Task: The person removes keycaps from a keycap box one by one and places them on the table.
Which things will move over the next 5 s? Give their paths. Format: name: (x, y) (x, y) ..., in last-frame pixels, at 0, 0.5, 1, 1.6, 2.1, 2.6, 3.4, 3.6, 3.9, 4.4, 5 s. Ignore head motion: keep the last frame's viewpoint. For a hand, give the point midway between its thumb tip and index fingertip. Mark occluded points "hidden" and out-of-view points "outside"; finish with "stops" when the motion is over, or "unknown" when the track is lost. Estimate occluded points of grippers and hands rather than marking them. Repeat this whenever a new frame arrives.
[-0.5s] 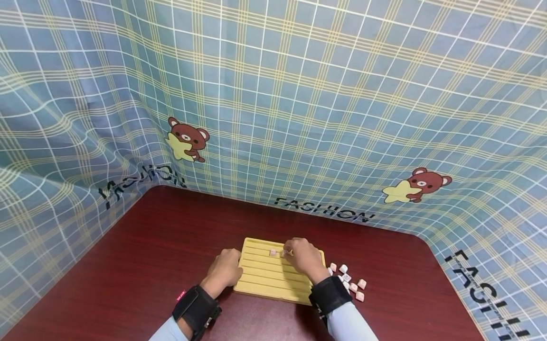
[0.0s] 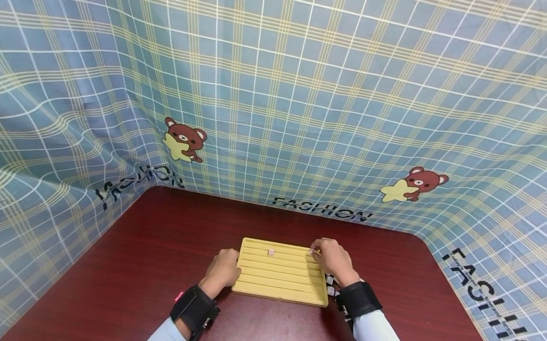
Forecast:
pale pink keycap: (311, 251) (326, 256) (327, 261) stops
pale pink keycap: (271, 253) (271, 253) (271, 253) (271, 253) (271, 253) (271, 253) (272, 252) (271, 252) (270, 251) (271, 250) (289, 249)
right hand: (312, 254) (325, 258) (327, 262) (327, 262) (319, 256) (289, 251) (270, 251) (270, 253) (268, 253) (269, 253) (287, 251)

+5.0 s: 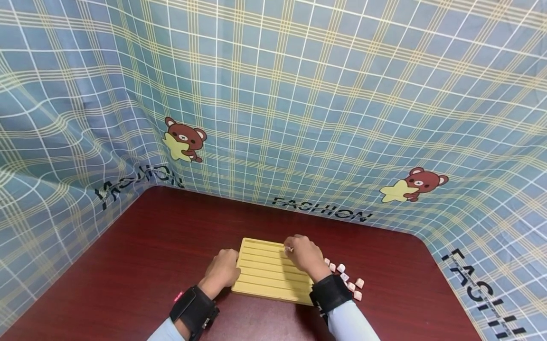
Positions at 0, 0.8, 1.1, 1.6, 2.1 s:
pale pink keycap: (289, 249) (345, 256) (349, 261) (349, 267) (349, 267)
right hand: (286, 251) (345, 258) (349, 264) stops

